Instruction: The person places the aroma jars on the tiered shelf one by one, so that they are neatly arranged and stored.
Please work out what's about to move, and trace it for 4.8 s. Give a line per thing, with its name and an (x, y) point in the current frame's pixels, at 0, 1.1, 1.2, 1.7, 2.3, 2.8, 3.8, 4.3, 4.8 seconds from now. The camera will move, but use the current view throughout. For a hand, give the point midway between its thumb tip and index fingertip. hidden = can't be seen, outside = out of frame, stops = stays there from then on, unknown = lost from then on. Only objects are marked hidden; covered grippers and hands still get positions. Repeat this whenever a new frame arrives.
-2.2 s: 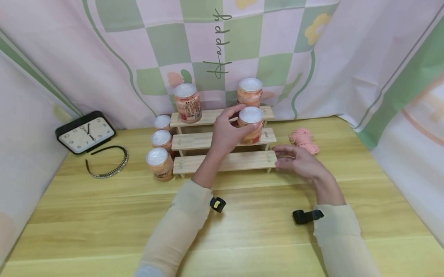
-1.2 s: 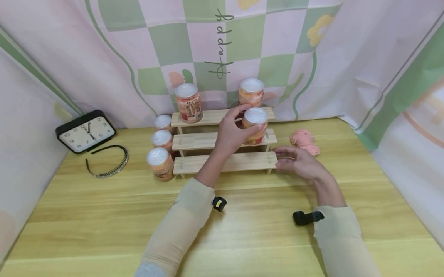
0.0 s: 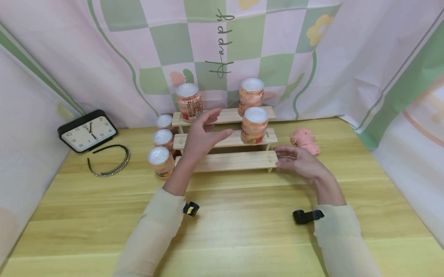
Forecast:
orange aroma jar with white lid: (162, 163) (162, 163) (162, 163) (162, 163) (162, 163) (162, 162) (161, 161) (159, 156) (162, 152)
left hand: (236, 119) (186, 129) (185, 130) (177, 135) (174, 144) (174, 151) (172, 154) (169, 146) (171, 141)

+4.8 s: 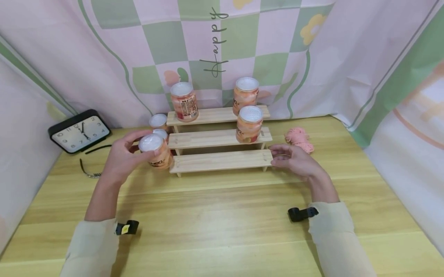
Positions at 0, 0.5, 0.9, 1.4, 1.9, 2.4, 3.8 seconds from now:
orange aroma jar with white lid: (156, 152) (156, 146) (162, 142) (173, 138) (179, 134) (184, 130) (187, 129)
left hand: (165, 141) (165, 134) (172, 129) (183, 125) (191, 120) (196, 118) (196, 116)

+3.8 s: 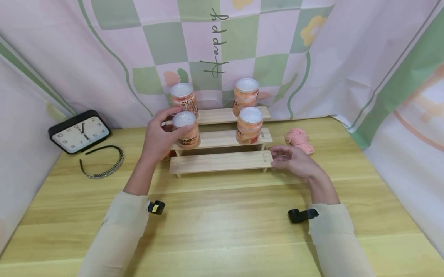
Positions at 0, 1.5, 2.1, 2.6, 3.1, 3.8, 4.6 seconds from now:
orange aroma jar with white lid: (167, 155) (167, 155) (160, 146) (160, 146) (160, 145) (156, 149) (160, 157)
left hand: (196, 117) (163, 119) (170, 132) (170, 136) (171, 136) (166, 137) (168, 145)

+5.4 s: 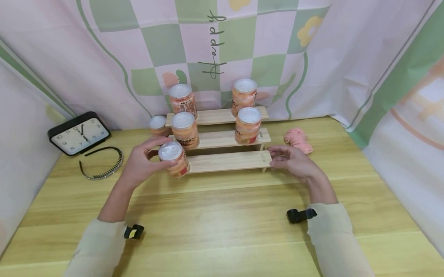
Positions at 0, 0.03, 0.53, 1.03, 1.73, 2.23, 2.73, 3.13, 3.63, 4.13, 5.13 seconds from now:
orange aroma jar with white lid: (174, 159) (175, 159) (187, 160) (196, 161) (218, 157) (232, 154) (241, 155) (244, 154) (249, 154) stops
left hand: (183, 150) (184, 150) (195, 152) (206, 154) (230, 148) (245, 146) (254, 146) (257, 145) (263, 147) (263, 146) (224, 146)

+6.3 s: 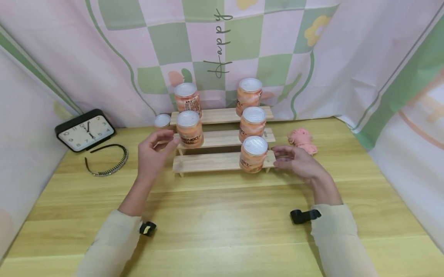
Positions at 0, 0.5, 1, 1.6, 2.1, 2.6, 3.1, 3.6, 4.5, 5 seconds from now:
orange aroma jar with white lid: (164, 125) (164, 125) (164, 125) (165, 129) (164, 129) (164, 128) (162, 131) (158, 135) (158, 147) (160, 154)
left hand: (185, 136) (172, 133) (169, 125) (172, 121) (171, 120) (171, 119) (168, 121) (165, 125) (164, 136) (167, 146)

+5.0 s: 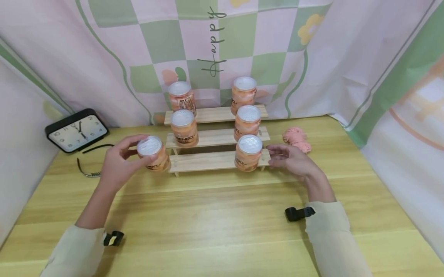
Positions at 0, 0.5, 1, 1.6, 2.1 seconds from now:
orange aroma jar with white lid: (154, 154) (164, 155) (175, 156) (182, 157) (188, 158)
left hand: (161, 146) (171, 147) (181, 147) (189, 148) (197, 150)

